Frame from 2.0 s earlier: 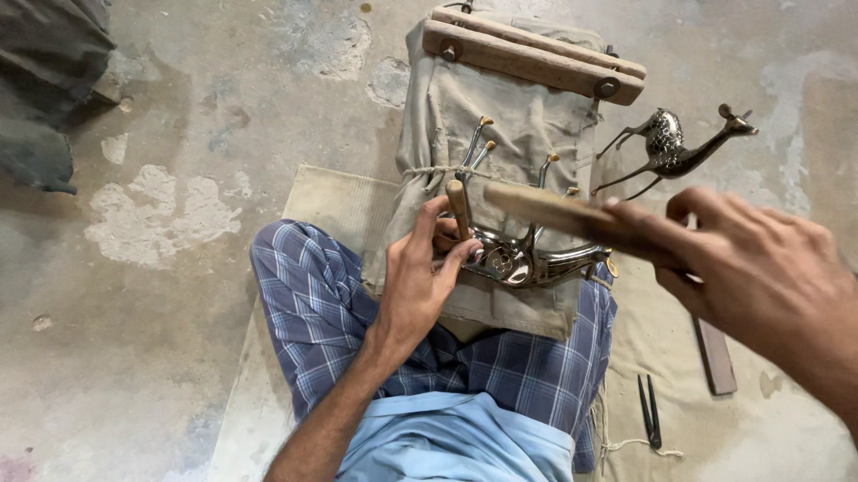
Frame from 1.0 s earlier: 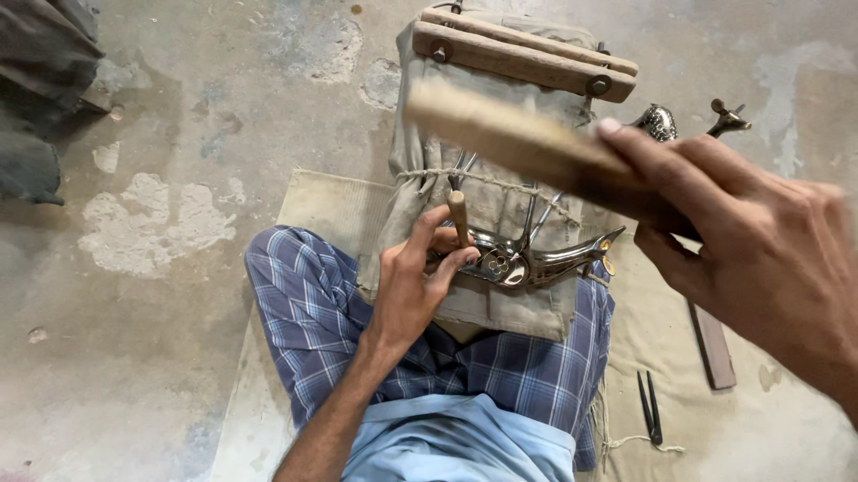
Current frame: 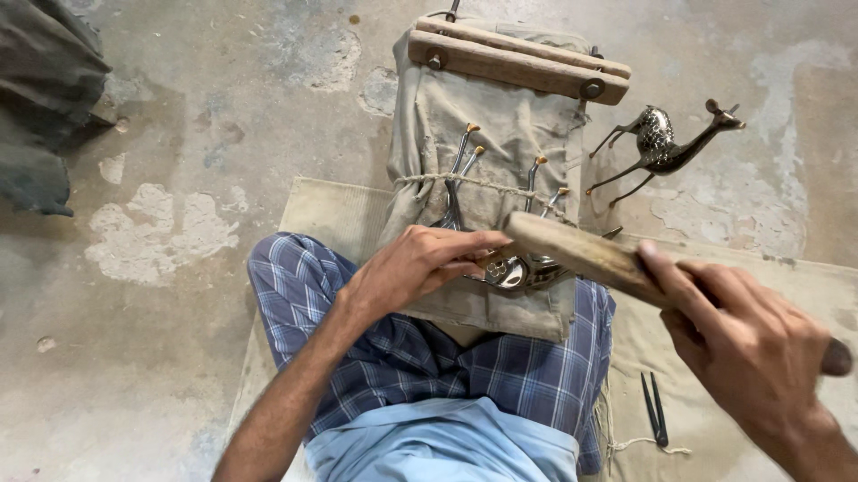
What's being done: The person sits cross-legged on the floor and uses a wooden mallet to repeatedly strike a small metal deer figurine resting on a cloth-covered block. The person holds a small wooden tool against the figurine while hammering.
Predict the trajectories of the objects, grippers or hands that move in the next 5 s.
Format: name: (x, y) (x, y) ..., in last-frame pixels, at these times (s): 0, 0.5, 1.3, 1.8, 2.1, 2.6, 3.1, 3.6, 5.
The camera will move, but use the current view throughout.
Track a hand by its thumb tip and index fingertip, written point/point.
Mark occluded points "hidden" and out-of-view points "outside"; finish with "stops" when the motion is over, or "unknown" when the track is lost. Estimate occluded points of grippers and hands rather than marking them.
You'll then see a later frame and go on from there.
long flat wooden mallet: (650, 278) (637, 295) (641, 289) (651, 244) (648, 202) (610, 159) (596, 163) (592, 160) (642, 275)
small wooden-handled chisel: (491, 256) (503, 251) (497, 235) (495, 237) (476, 222) (456, 216) (445, 219) (457, 220) (509, 248)
left hand: (480, 276)/(509, 236) (478, 273)/(511, 235) (479, 263)/(500, 217) (477, 262)/(499, 219) (478, 252)/(477, 202) (471, 248)/(453, 204) (468, 245)/(444, 206) (474, 245)/(455, 203) (484, 270)/(518, 240)
right hand: (665, 300)/(667, 252) (644, 323)/(637, 266) (647, 322)/(646, 269) (688, 280)/(679, 224) (661, 248)/(659, 172) (655, 215)/(618, 143) (634, 207)/(599, 137) (640, 198)/(595, 122) (652, 307)/(645, 248)

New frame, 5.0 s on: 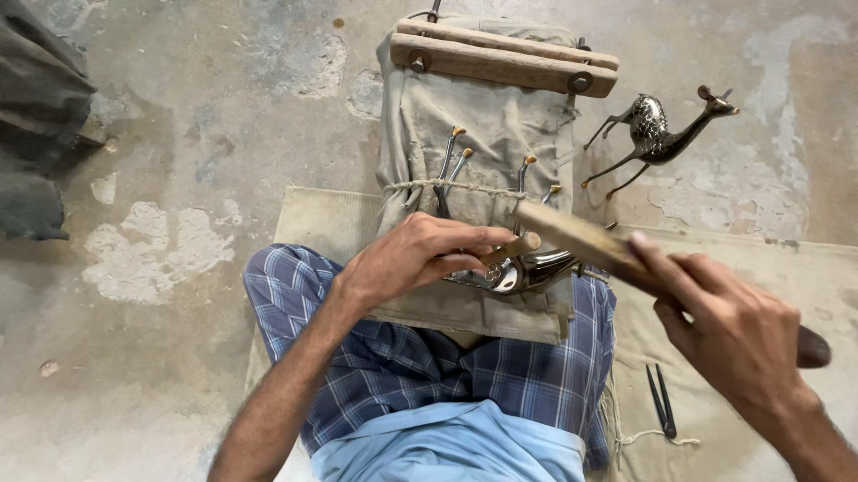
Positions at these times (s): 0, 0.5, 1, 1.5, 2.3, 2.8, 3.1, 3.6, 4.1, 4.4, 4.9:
long flat wooden mallet: (643, 270) (657, 288) (641, 282) (659, 276) (667, 121) (609, 124) (589, 115) (590, 128) (595, 138) (608, 137) (627, 115)
small wooden-handled chisel: (504, 250) (520, 270) (505, 233) (516, 263) (469, 211) (457, 212) (443, 212) (434, 215) (440, 212) (455, 210) (456, 211)
left hand: (479, 274)/(513, 242) (472, 274)/(524, 260) (482, 260)/(514, 216) (475, 272)/(523, 248) (472, 247)/(467, 193) (469, 244)/(452, 198) (466, 243)/(443, 201) (461, 240)/(432, 208) (465, 241)/(438, 205) (473, 242)/(454, 199) (472, 245)/(452, 198)
right hand: (656, 303)/(646, 243) (675, 296)/(678, 275) (656, 306)/(648, 251) (657, 283)/(674, 253) (668, 192)/(659, 104) (633, 167)/(591, 96) (622, 171)/(566, 123) (615, 155)/(552, 94) (611, 146)/(550, 115) (635, 172)/(582, 93) (658, 168)/(621, 63)

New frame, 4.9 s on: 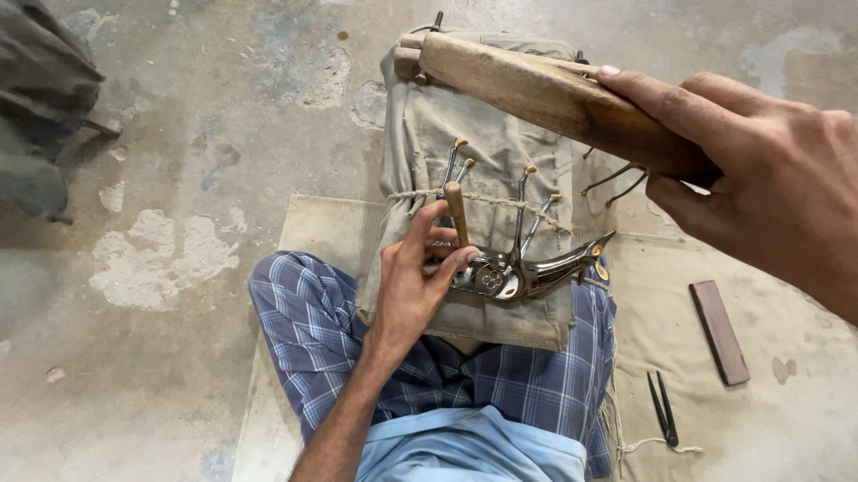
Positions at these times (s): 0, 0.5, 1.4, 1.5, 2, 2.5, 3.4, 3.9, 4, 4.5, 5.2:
long flat wooden mallet: (623, 127) (624, 158) (667, 250) (663, 243) (670, 263) (679, 265) (672, 367) (637, 298) (639, 290) (641, 298) (666, 246)
small wooden-handled chisel: (459, 218) (476, 221) (485, 227) (490, 221) (516, 248) (517, 249) (520, 297) (514, 241) (516, 243) (507, 273) (500, 222)
left hand: (474, 251)/(455, 205) (483, 255)/(472, 207) (484, 247)/(494, 204) (480, 257)/(491, 206) (485, 269)/(523, 237) (484, 274)/(521, 238) (462, 283)/(522, 276) (488, 267)/(525, 227) (487, 267)/(526, 234) (476, 279)/(530, 267) (482, 257)/(507, 207)
right hand: (654, 177)/(617, 78) (649, 217)/(614, 143) (684, 282)/(677, 215) (675, 292)/(673, 220) (675, 309)/(698, 240) (661, 306)/(685, 245) (664, 326)/(673, 315) (641, 334)/(643, 267) (643, 326)/(654, 264) (656, 307)/(671, 278) (673, 281)/(691, 211)

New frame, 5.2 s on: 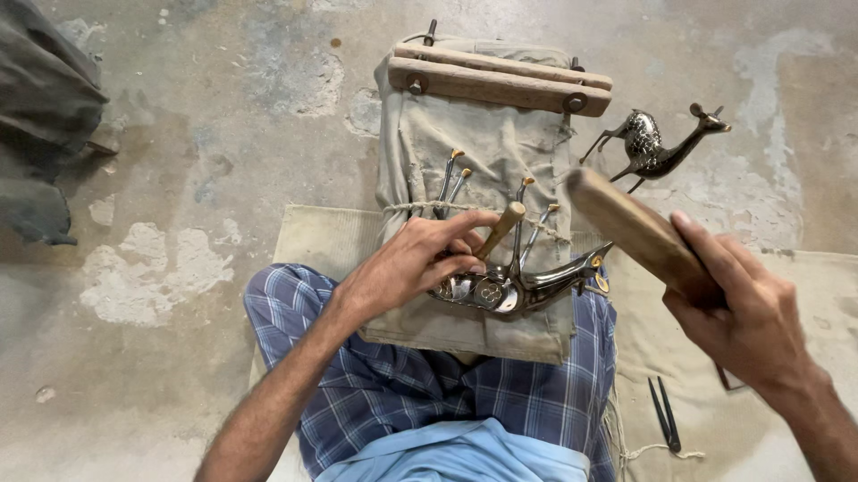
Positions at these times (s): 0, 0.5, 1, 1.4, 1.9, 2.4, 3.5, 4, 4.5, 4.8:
long flat wooden mallet: (664, 254) (656, 218) (635, 162) (630, 183) (640, 200) (646, 231) (621, 294) (651, 256) (647, 253) (632, 258)
small wooden-handled chisel: (496, 234) (498, 237) (467, 217) (463, 220) (469, 219) (485, 237) (496, 238) (502, 247) (498, 238) (494, 233)
left hand: (478, 270)/(502, 219) (476, 267)/(502, 220) (472, 257)/(467, 206) (469, 256)/(458, 210) (472, 257)/(470, 208) (469, 265)/(488, 215) (474, 269)/(503, 228) (477, 273)/(510, 237) (477, 266)/(498, 223) (474, 263)/(492, 218)
right hand: (671, 289)/(689, 220) (668, 265)/(667, 192) (655, 225)/(653, 136) (643, 216)/(604, 153) (663, 235)/(627, 163) (663, 261)/(656, 186) (638, 331)/(624, 265) (648, 303)/(664, 234) (639, 298)/(648, 225) (638, 303)/(640, 226)

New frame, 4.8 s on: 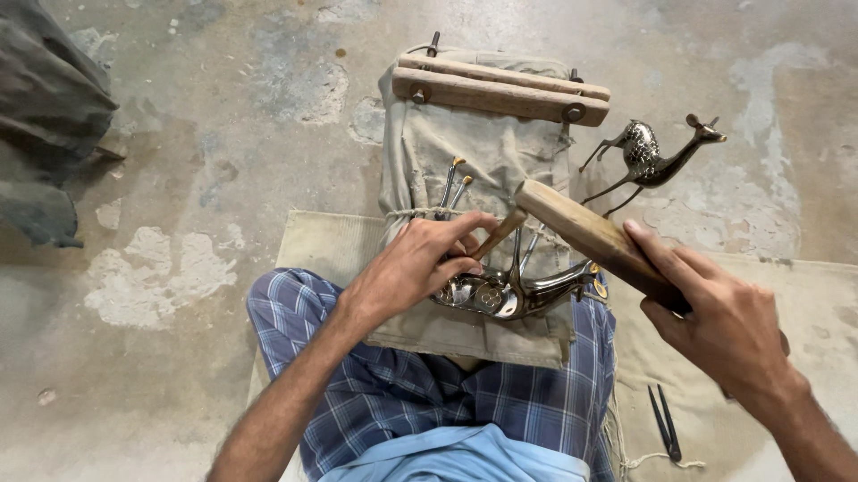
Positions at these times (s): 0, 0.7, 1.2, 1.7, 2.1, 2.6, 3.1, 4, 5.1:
long flat wooden mallet: (633, 264) (657, 280) (639, 291) (622, 301) (656, 255) (626, 274) (616, 296) (628, 270) (616, 235)
small wooden-handled chisel: (496, 237) (495, 263) (469, 212) (505, 239) (506, 237) (504, 238) (505, 239) (503, 236) (473, 226)
left hand: (476, 267)/(494, 222) (473, 285)/(503, 247) (467, 250)/(470, 196) (481, 267)/(509, 226) (482, 267)/(511, 225) (484, 264)/(509, 229) (480, 265)/(513, 225) (481, 258)/(506, 218) (470, 255)/(470, 214)
right hand: (639, 308)/(640, 231) (654, 322)/(658, 267) (655, 344)/(662, 273) (624, 343)/(643, 276) (641, 312)/(669, 246) (631, 317)/(653, 251) (622, 340)/(633, 267) (623, 314)/(648, 244) (639, 267)/(618, 197)

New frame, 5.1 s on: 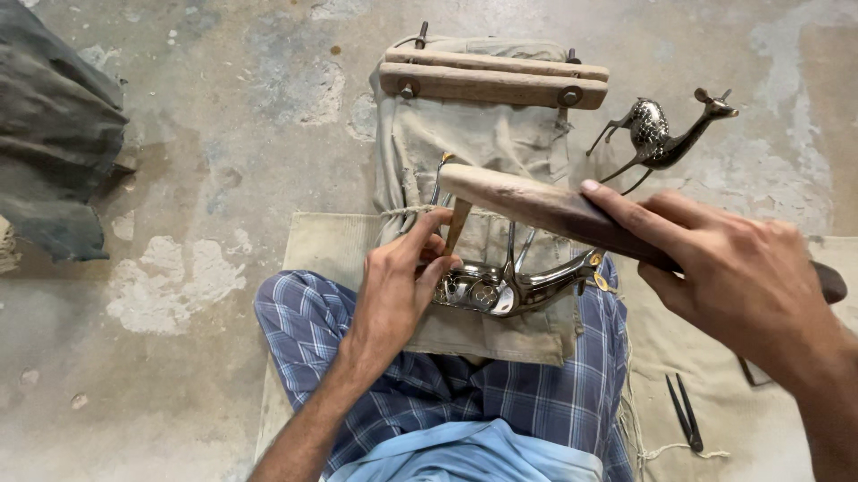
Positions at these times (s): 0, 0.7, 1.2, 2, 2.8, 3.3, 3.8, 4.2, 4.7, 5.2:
long flat wooden mallet: (610, 228) (643, 248) (603, 288) (648, 249) (607, 234) (588, 223) (586, 227) (609, 202) (613, 261) (602, 293)
small wooden-handled chisel: (456, 228) (486, 235) (492, 244) (486, 238) (464, 233) (428, 239) (423, 241) (452, 236) (485, 246) (484, 246)
left hand: (455, 258)/(451, 216) (465, 268)/(486, 222) (465, 276)/(493, 237) (459, 271)/(485, 223) (453, 262)/(460, 213) (439, 266)/(423, 227) (439, 268)/(414, 226) (449, 268)/(450, 220) (464, 275)/(485, 231) (453, 279)/(479, 238)
right hand: (637, 261)/(609, 187) (631, 311)/(640, 234) (611, 330)/(632, 257) (630, 315)/(647, 241) (631, 270)/(623, 202) (603, 244)/(568, 190) (601, 250)/(559, 199) (620, 267)/(618, 190) (606, 326)/(614, 243) (606, 340)/(623, 267)

